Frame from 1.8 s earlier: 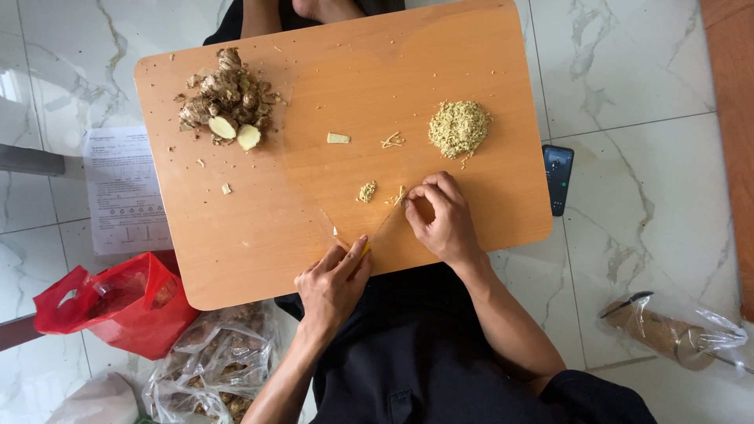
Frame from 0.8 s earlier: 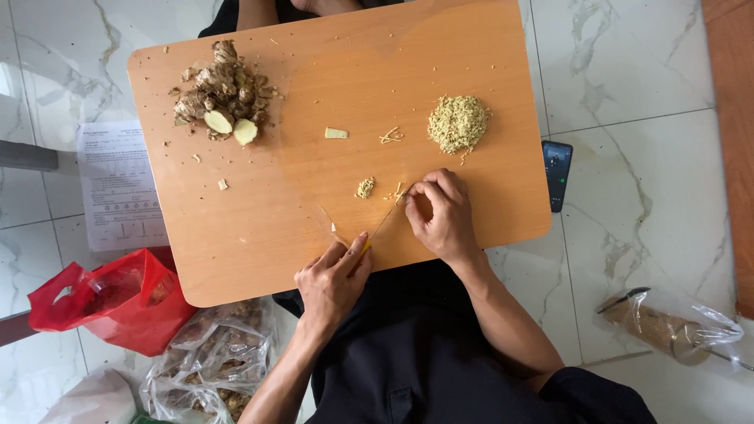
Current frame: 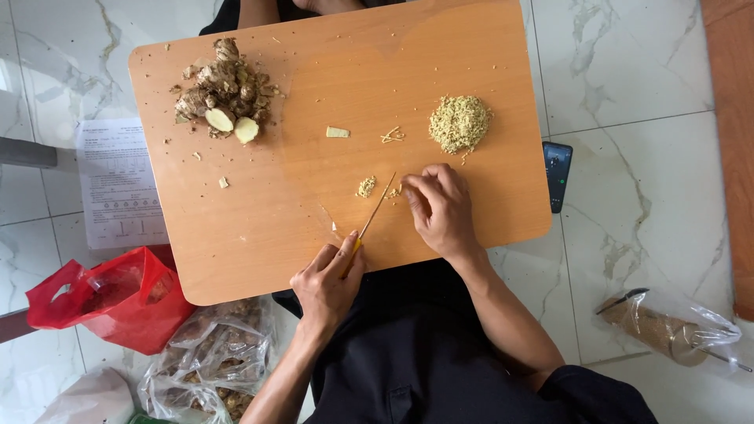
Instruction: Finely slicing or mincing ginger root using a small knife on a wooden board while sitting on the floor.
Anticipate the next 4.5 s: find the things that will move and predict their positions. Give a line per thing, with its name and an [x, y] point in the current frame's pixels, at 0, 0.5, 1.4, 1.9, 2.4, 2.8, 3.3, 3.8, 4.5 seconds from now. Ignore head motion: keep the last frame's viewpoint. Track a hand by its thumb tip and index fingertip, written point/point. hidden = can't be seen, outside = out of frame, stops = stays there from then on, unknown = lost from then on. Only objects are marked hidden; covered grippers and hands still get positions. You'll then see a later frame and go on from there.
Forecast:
small knife with yellow handle: [371, 217] [384, 218] [383, 220] [383, 220] [385, 220] [388, 219] [392, 222] [356, 216] [354, 218]
left hand: [358, 247]/[359, 235] [371, 244]/[371, 231] [372, 245]/[372, 233] [371, 245]/[373, 232] [371, 246]/[374, 235] [372, 246]/[375, 234] [378, 247]/[379, 237] [343, 245]/[343, 233] [341, 246]/[341, 235]
right hand: [406, 188]/[404, 180] [406, 195]/[411, 195] [409, 195]/[414, 196] [412, 193]/[414, 195] [411, 196]/[415, 196] [413, 195]/[416, 196] [433, 188]/[429, 190] [414, 171]/[414, 169] [405, 172]/[407, 171]

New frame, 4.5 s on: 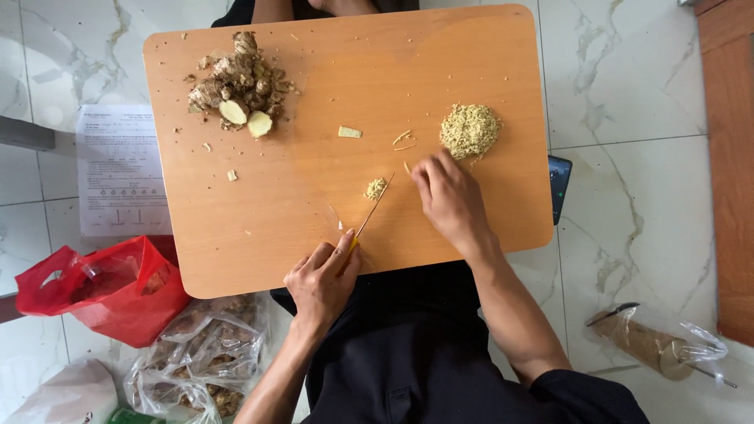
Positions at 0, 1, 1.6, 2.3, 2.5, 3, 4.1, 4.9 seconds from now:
small knife with yellow handle: [368, 218] [388, 216] [386, 219] [389, 220] [389, 220] [384, 219] [384, 217] [395, 219]
thin ginger strips: [408, 168] [405, 187] [403, 192] [406, 194] [407, 193] [409, 196] [407, 197] [412, 193]
left hand: [353, 245]/[354, 234] [375, 238]/[377, 228] [368, 243]/[373, 231] [370, 242]/[374, 232] [370, 243]/[373, 232] [368, 244]/[369, 232] [369, 241]/[374, 227] [376, 242]/[385, 228]
right hand: [417, 176]/[419, 175] [411, 200]/[414, 197] [414, 202]/[417, 199] stops

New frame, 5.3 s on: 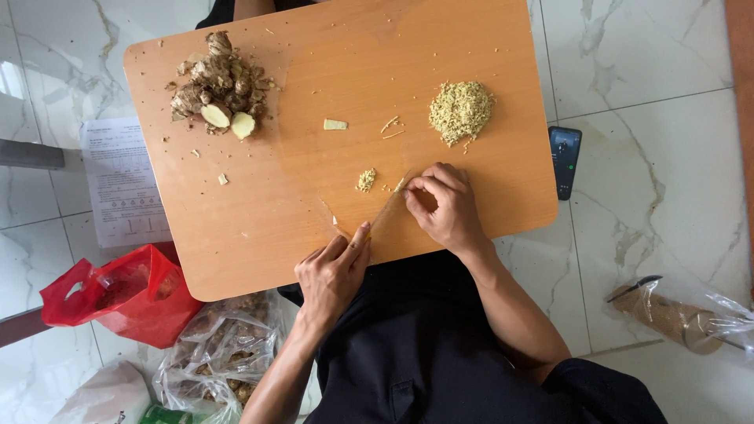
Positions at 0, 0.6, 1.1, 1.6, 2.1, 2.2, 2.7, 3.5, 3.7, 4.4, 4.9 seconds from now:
small knife with yellow handle: [382, 213] [380, 213] [383, 213] [386, 212] [389, 214] [390, 214] [391, 214] [354, 209] [357, 211] [378, 209] [379, 213]
thin ginger sliver: [394, 134] [394, 134] [394, 134] [394, 134] [394, 134] [394, 134] [394, 134] [388, 141] [386, 170] [395, 179] [398, 183]
left hand: [362, 240]/[370, 226] [364, 237]/[372, 222] [365, 238]/[371, 224] [369, 237]/[374, 222] [371, 240]/[376, 225] [373, 239]/[378, 224] [371, 241]/[379, 226] [343, 236]/[344, 222] [349, 233]/[350, 220] [362, 236]/[367, 220] [360, 239]/[367, 225]
right hand: [407, 190]/[411, 192] [409, 188]/[411, 187] [409, 188]/[412, 189] [409, 192]/[414, 192] [413, 192]/[418, 192] [414, 192]/[419, 192] [411, 195]/[418, 193] [395, 145]/[398, 139] [403, 178]/[404, 178] [404, 194]/[408, 192] [405, 197]/[411, 192]

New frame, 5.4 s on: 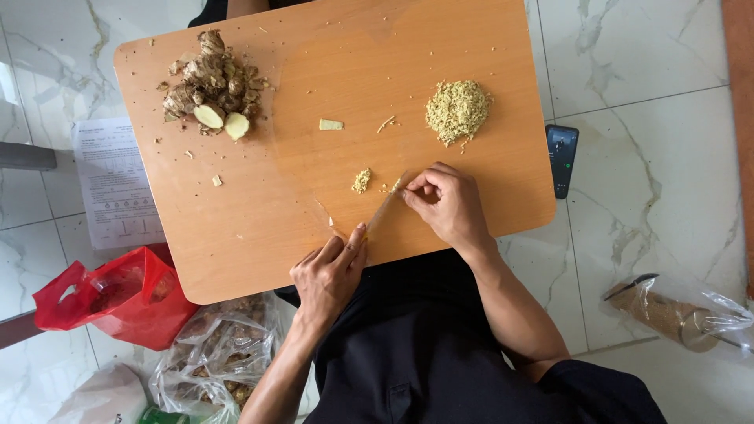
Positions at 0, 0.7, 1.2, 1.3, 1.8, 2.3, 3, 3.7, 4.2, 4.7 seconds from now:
thin ginger sliver: [397, 185] [399, 185] [405, 185] [404, 185] [412, 181] [397, 181] stops

